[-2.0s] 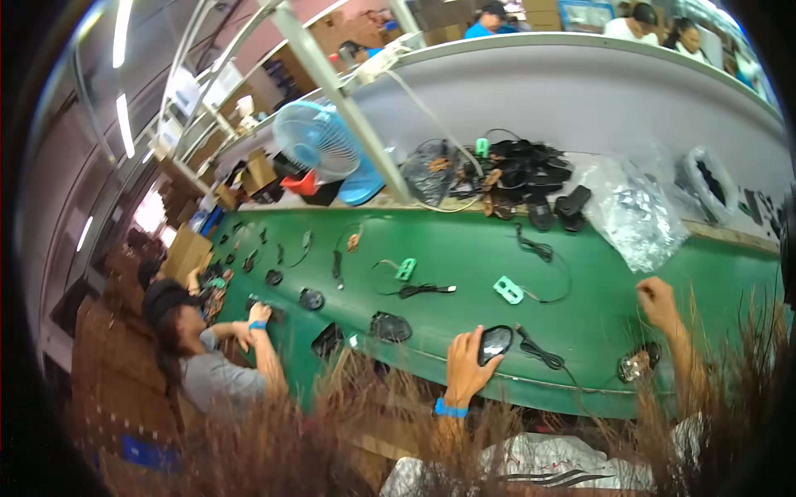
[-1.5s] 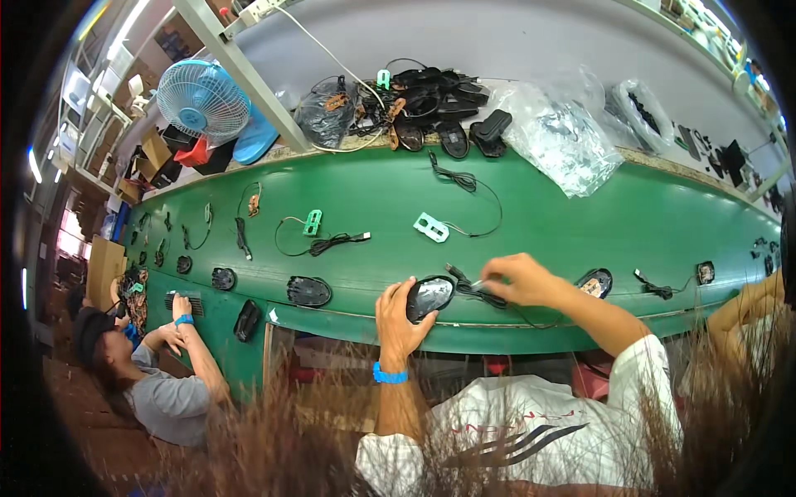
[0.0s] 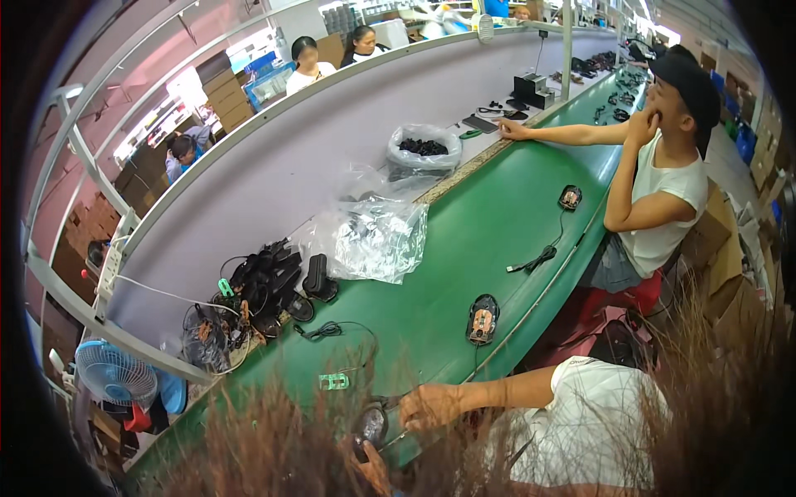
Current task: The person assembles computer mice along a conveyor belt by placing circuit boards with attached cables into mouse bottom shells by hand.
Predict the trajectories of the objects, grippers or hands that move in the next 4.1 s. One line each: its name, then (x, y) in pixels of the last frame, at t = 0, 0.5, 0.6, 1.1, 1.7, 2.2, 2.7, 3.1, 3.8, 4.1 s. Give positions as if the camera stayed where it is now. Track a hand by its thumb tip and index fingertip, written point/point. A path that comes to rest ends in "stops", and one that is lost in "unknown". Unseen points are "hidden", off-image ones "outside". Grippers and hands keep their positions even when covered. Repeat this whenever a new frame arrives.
circuit board with USB cable: (333, 381) (333, 381) (333, 381) (337, 381) (332, 382) (340, 352) (343, 342) (326, 339) (370, 393) (384, 404)
left hand: (373, 443)/(356, 437) (365, 447)/(350, 442) (365, 449)/(350, 445) (369, 449)/(354, 442) (346, 397)/(330, 391) (356, 367)/(344, 357) (356, 357)/(350, 349) (364, 357)/(361, 351) (374, 441)/(368, 438) (382, 444)/(378, 442)
right hand: (414, 433)/(407, 429) (416, 421)/(411, 413) (417, 424)/(408, 417) (350, 393)/(335, 371) (331, 379)/(325, 389) (344, 359)/(325, 347) (361, 351)/(343, 334) (349, 350)/(325, 330) (387, 403)/(370, 394) (397, 410)/(387, 405)

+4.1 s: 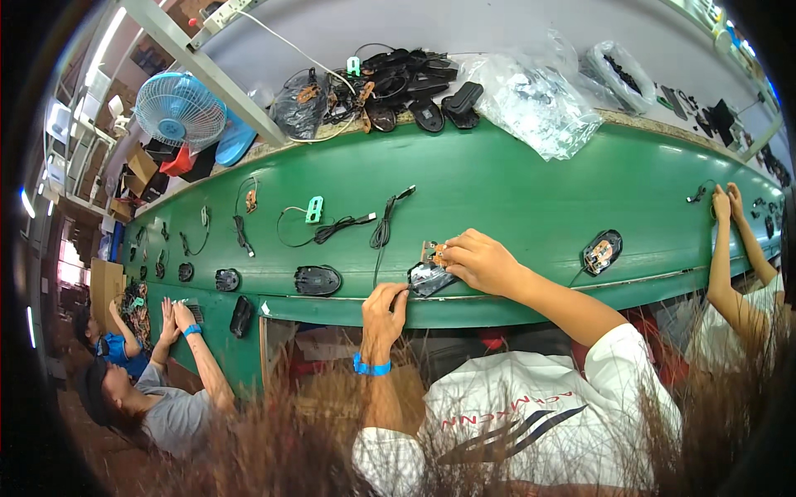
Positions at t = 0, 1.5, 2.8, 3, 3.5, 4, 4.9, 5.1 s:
black mouse bottom shell: (430, 278) (430, 278) (436, 274) (436, 274) (435, 274) (434, 276) (446, 271) (454, 268)
circuit board with USB cable: (437, 255) (440, 268) (445, 273) (446, 274) (449, 273) (450, 275) (456, 275) (460, 273)
left hand: (405, 291)/(404, 286) (414, 297)/(413, 287) (453, 309)/(442, 288) (452, 309)/(443, 289) (452, 313)/(447, 290) (453, 315)/(449, 290) (450, 291)/(452, 282) (451, 291)/(454, 284)
right hand: (449, 269)/(444, 257) (459, 276)/(451, 270) (465, 280)/(448, 278) (472, 277)/(450, 280) (473, 280)/(452, 281) (476, 279)/(452, 280) (479, 289)/(457, 281) (491, 284)/(470, 276)

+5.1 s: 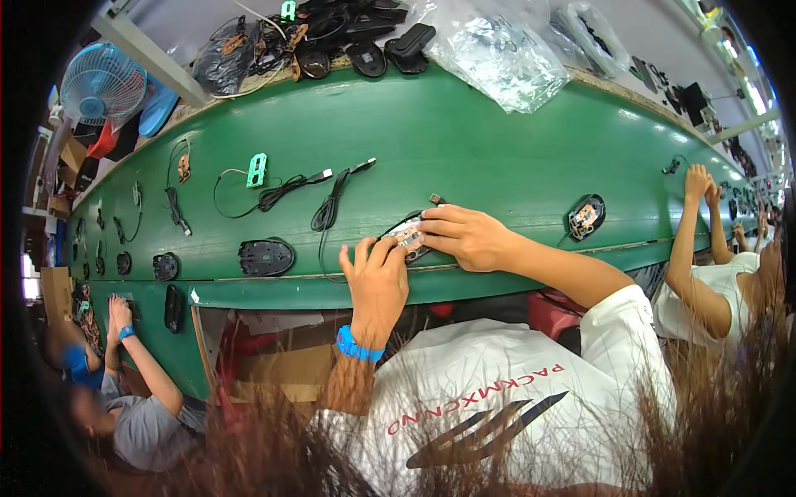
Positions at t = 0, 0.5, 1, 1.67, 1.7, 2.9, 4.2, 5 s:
black mouse bottom shell: (407, 239) (411, 238) (411, 237) (413, 235) (413, 235) (415, 239) (433, 237) (434, 236)
circuit board with USB cable: (409, 237) (413, 237) (412, 236) (413, 235) (413, 235) (417, 239) (432, 237) (434, 237)
left hand: (399, 258)/(403, 250) (402, 261)/(405, 249) (403, 260)/(405, 249) (410, 269)/(409, 250) (410, 269)/(409, 250) (415, 267)/(416, 249) (428, 269)/(426, 248) (428, 266)/(433, 247)
right hand: (445, 248)/(421, 240) (451, 249)/(425, 239) (440, 247)/(420, 238) (440, 269)/(421, 253) (440, 266)/(421, 252) (431, 244)/(431, 236) (462, 236)/(457, 227) (458, 246)/(448, 244)

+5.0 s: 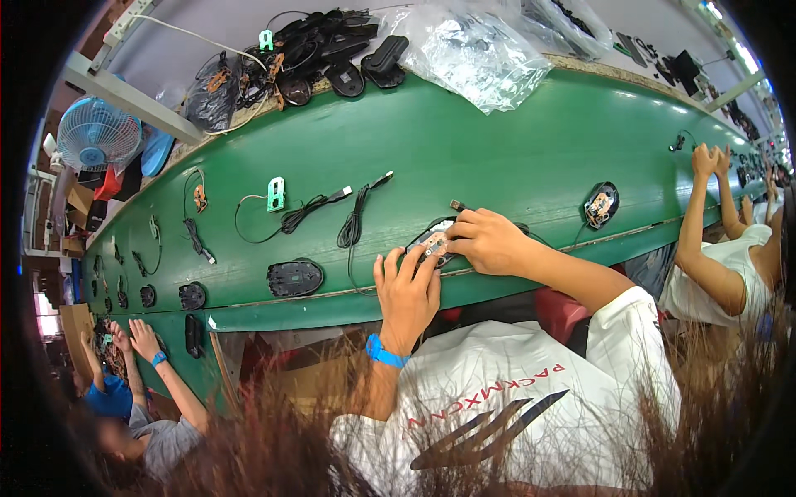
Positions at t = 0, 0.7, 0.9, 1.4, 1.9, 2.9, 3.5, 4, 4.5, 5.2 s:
black mouse bottom shell: (434, 244) (447, 239) (449, 239) (437, 267) stops
circuit board with USB cable: (434, 245) (444, 240) (445, 241) (433, 274) stops
black mouse bottom shell: (295, 278) (295, 278) (295, 278) (292, 288) (298, 271) (287, 281) (266, 291) (264, 286) (274, 303) (274, 303)
small clear plastic lens: hidden hidden hidden hidden (531, 93) (414, 184) (350, 227) (290, 271) (302, 280) (302, 280)
left hand: (433, 274)/(436, 255) (428, 268)/(434, 246) (430, 270)/(433, 248) (325, 293)/(299, 260) (323, 281)/(288, 258) (324, 285)/(294, 259) (329, 283)/(294, 248) (328, 285)/(317, 265) (309, 272)/(291, 252) (276, 209)/(276, 205)
right hand: (461, 251)/(451, 250) (508, 189)/(497, 184) (518, 118)/(509, 110) (475, 98)/(475, 89) (520, 91)/(516, 89) (433, 184)/(432, 180) (338, 254)/(333, 250) (360, 250)/(354, 249) (404, 254)/(395, 256) (397, 263)/(385, 261)

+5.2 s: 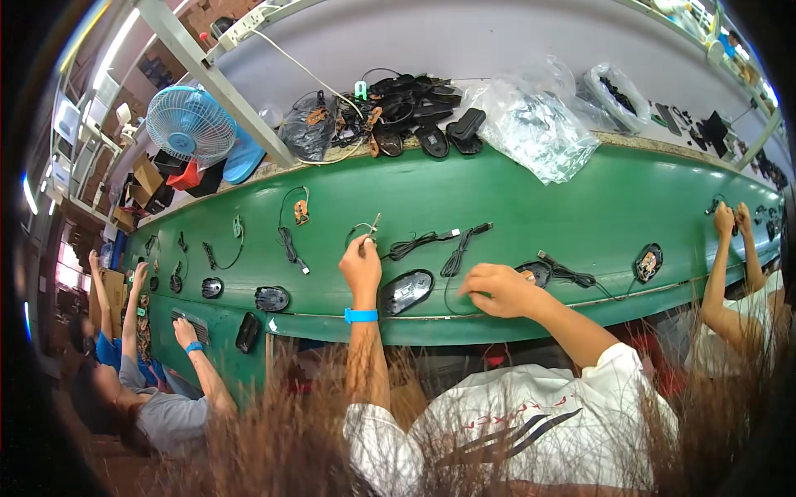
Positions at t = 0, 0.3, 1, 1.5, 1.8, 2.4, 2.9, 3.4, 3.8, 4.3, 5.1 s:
circuit board with USB cable: (372, 231) (367, 241) (374, 264) (384, 226) (387, 227) (389, 245) (414, 254) (419, 280) (422, 286) stops
left hand: (368, 239)/(368, 236) (361, 263)/(362, 251) (356, 258)/(362, 250) (441, 255)/(434, 245) (421, 228)/(403, 215) (384, 287)/(368, 270) (389, 290)/(385, 280) (392, 314)/(389, 312) (394, 310)/(392, 308) stops
right hand: (473, 297)/(463, 294) (420, 272)/(408, 255) (400, 260)/(381, 256) (417, 224)/(398, 212) (416, 235)/(396, 222) (414, 256)/(394, 238) (431, 267)/(415, 250) (429, 288)/(426, 277) (433, 295)/(431, 285) (436, 295)/(433, 285) (444, 295)/(435, 283)

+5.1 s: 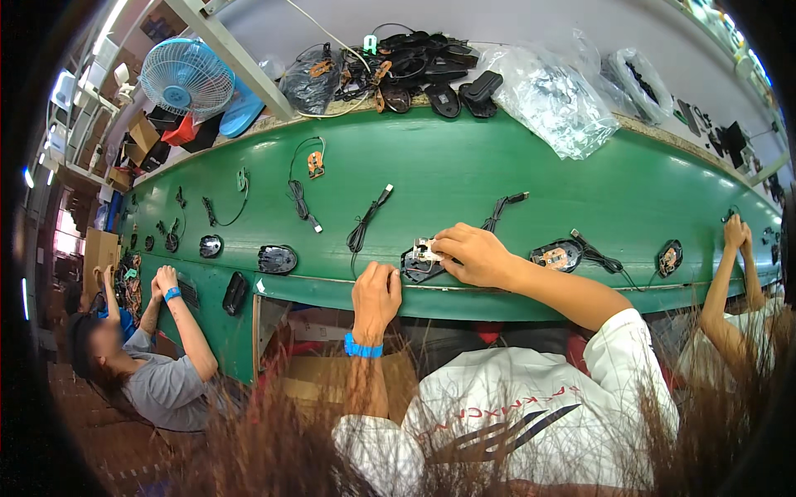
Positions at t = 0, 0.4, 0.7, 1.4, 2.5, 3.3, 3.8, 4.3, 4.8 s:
black mouse bottom shell: (424, 262) (424, 262) (424, 262) (430, 262) (429, 263) (430, 262) (432, 263) (439, 262) (442, 261)
circuit board with USB cable: (428, 251) (428, 251) (429, 249) (434, 255) (433, 264) (434, 266) (436, 265) (446, 265) (449, 263)
left hand: (396, 273)/(392, 274) (398, 273)/(393, 276) (398, 270)/(395, 270) (423, 295)/(425, 272) (419, 306)/(423, 279) (421, 309)/(415, 272) (426, 286)/(427, 262) (434, 276)/(437, 270) (433, 275)/(437, 270)
right hand: (444, 263)/(435, 249) (444, 261)/(435, 249) (442, 258)/(436, 248) (451, 264)/(441, 254) (455, 275)/(439, 269) (454, 287)/(442, 270) (455, 287)/(445, 268) (475, 291)/(462, 272) (480, 289)/(465, 271)

